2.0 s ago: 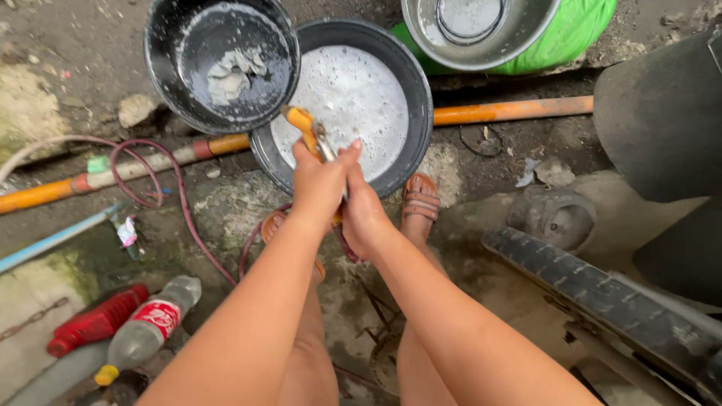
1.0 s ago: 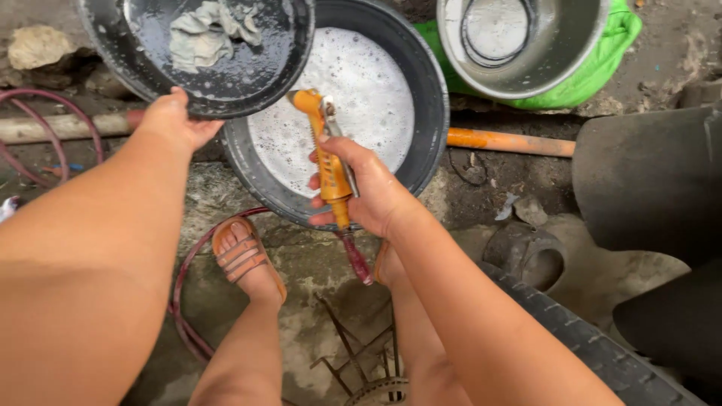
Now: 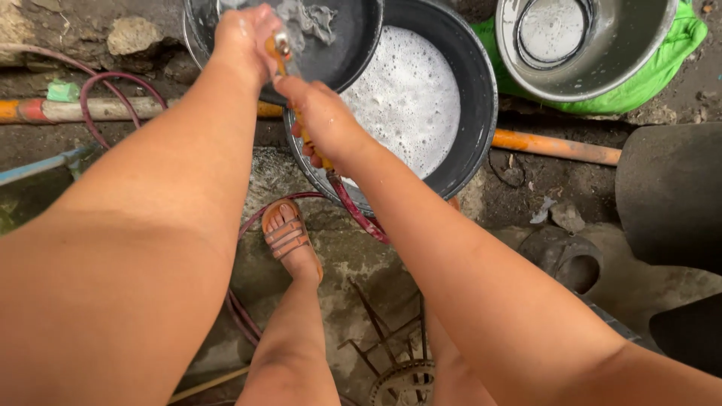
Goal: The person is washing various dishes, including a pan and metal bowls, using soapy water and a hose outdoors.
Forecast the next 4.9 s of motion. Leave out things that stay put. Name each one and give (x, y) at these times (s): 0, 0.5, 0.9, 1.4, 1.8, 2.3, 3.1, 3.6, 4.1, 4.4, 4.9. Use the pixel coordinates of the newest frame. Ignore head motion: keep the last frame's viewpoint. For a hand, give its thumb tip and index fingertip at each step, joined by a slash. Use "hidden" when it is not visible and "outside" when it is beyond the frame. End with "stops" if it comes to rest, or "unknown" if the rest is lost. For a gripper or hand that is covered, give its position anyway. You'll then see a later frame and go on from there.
orange spray nozzle with red hose: (293, 96) (304, 114) (294, 129) (289, 157) (289, 115) (300, 122) (242, 118) (268, 102) (269, 118) (285, 85) (281, 68)
gray dishrag: (309, 20) (309, 20) (309, 20) (309, 20) (309, 20) (309, 20) (309, 20) (321, 52) (329, 73) hidden hidden
left hand: (256, 9)/(270, 11) (282, 48)/(310, 61) (284, 69)/(291, 85) (274, 85)/(267, 78) (267, 64)/(292, 75) (278, 61)/(283, 74) (244, 64)/(250, 73) (263, 50)/(266, 57) (272, 67)/(273, 78) (298, 73)/(290, 85) (295, 61)/(285, 72)
right hand: (284, 80)/(294, 103) (295, 119)/(299, 124) (283, 152)/(304, 158) (264, 160)/(298, 158) (279, 133)/(290, 136) (283, 138)/(300, 141) (291, 44)/(286, 55) outside/(289, 3) (317, 23)/(315, 20) (329, 8)/(322, 12) outside

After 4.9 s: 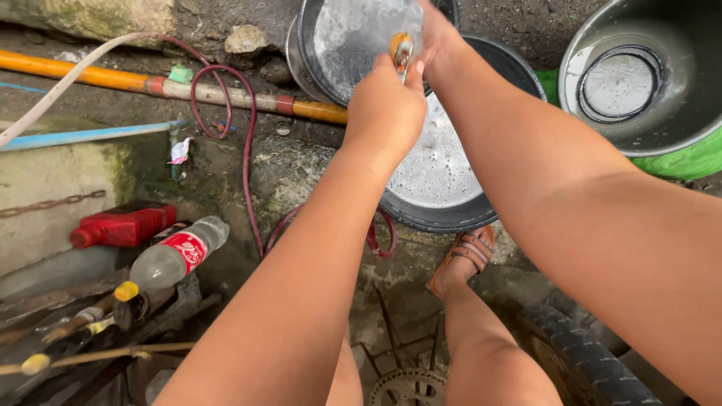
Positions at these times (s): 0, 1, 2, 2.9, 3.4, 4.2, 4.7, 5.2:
orange spray nozzle with red hose: (399, 68) (410, 130) (398, 127) (362, 86) (333, 140) (196, 185) (155, 146) (256, 251)
small black plastic basin: (372, 34) (372, 34) (370, 57) (299, 63) (210, 130) (185, 81) (128, 36) outside
left hand: (418, 63)/(399, 72) (421, 43)/(423, 69) (321, 100)/(314, 103) (284, 9)/outside (174, 108)/(171, 98) (153, 85)/(154, 73) (33, 5)/(99, 65) outside
right hand: outside/(386, 12) (446, 74)/(408, 99) (385, 112)/(388, 137) (353, 76)/(351, 85) (321, 131)/(328, 135) (121, 157)/(198, 179) outside/(157, 127) (185, 215)/(243, 228)

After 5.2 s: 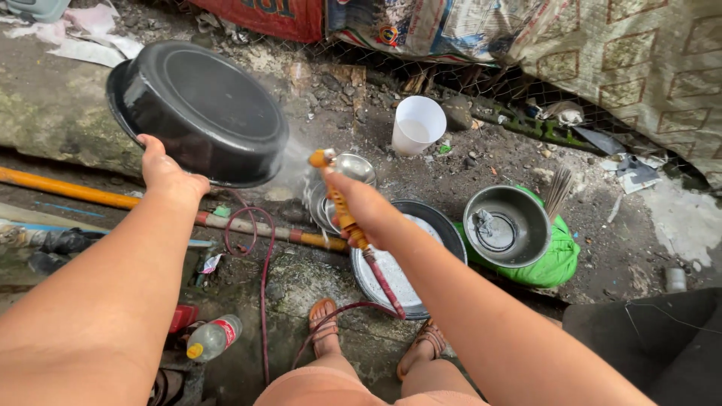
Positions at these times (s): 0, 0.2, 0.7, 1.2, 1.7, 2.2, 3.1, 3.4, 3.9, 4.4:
orange spray nozzle with red hose: (338, 200) (306, 185) (323, 180) (319, 180) (333, 179) (356, 176) (358, 163) (362, 165) (379, 165) (337, 187)
small black plastic basin: (201, 113) (217, 104) (243, 112) (278, 133) (291, 134) (245, 121) (256, 112) (258, 115) (278, 139) (244, 116)
left hand: (142, 132)/(175, 141) (190, 95)/(189, 98) (243, 187)/(252, 186) (266, 207)/(275, 208) (273, 207)/(283, 206) (259, 175)/(264, 175) (243, 114)/(236, 111) (252, 173)/(271, 167) (279, 154)/(279, 142) (223, 106)/(226, 111)
right hand: (330, 172)/(327, 200) (293, 155)/(294, 186) (309, 147)/(313, 180) (306, 145)/(308, 180) (318, 146)/(320, 177) (342, 145)/(345, 180) (349, 133)/(345, 166) (346, 130)/(347, 169) (367, 127)/(366, 164) (323, 179)/(337, 201)

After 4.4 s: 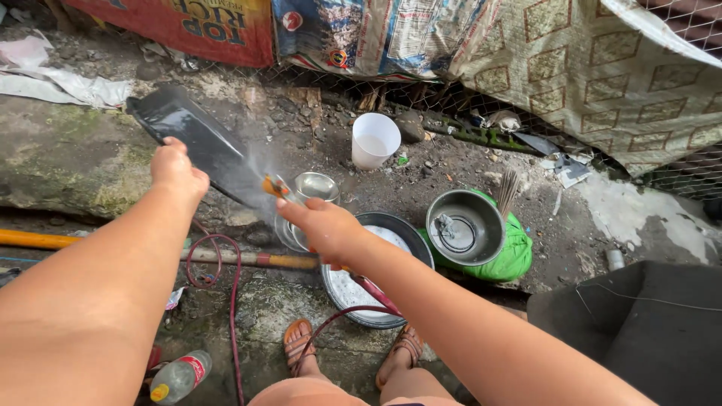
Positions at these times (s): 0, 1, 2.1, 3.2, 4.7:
orange spray nozzle with red hose: (296, 209) (316, 211) (371, 202) (362, 201) (318, 204)
small black plastic basin: (197, 144) (223, 179) (283, 194) (265, 178) (153, 177)
left hand: (174, 136)/(177, 141) (223, 232)/(245, 228) (258, 221)/(273, 205) (209, 183)/(206, 167) (160, 220)/(149, 207)
right hand: (280, 203)/(297, 223) (296, 181)/(308, 218) (357, 177)/(356, 207) (354, 153)/(342, 205) (309, 185)/(309, 204)

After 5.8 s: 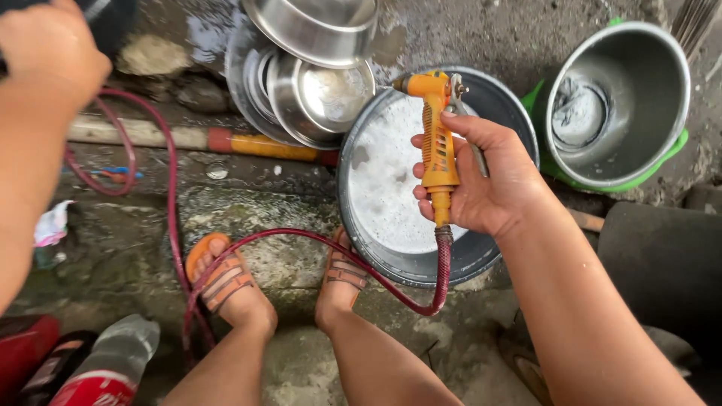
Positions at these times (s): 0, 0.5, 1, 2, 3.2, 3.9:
orange spray nozzle with red hose: (438, 144) (459, 143) (501, 143) outside outside outside
wide stainless steel bowl: (311, 20) (311, 20) (398, 34) outside outside outside
left hand: (82, 62)/(62, 32) outside/(209, 1) unknown
right hand: (453, 115)/(418, 141) (475, 121)/(437, 142) (510, 131)/(470, 145) outside outside outside

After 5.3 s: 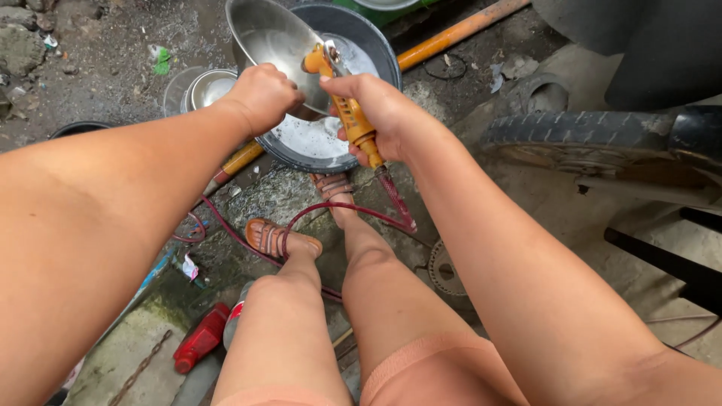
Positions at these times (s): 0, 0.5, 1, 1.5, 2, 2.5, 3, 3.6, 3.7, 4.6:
orange spray nozzle with red hose: (346, 107) (347, 116) (364, 119) (369, 121) (357, 94) (369, 100) (360, 60) (332, 122) (310, 118) (226, 171)
wide stainless steel bowl: (282, 56) (270, 69) (281, 87) (288, 88) (281, 52) (296, 54) (304, 66) (231, 61) (206, 76) (136, 197)
left hand: (283, 106)/(291, 106) (272, 112)/(285, 107) (281, 126)/(291, 123) (287, 124)/(301, 118) (241, 51)/(249, 47) (259, 64)/(264, 49) (265, 53)/(278, 53) (204, 92)/(201, 80) (184, 114)/(183, 104) (140, 227)/(144, 222)
right hand: (323, 81)/(333, 116) (325, 95)/(337, 129) (342, 98)/(355, 132) (345, 99)/(356, 131) (342, 65)/(346, 102) (345, 70)/(353, 107) (339, 25)/(346, 68) (317, 73)/(315, 123) (292, 68)/(296, 124) (195, 165)/(224, 174)

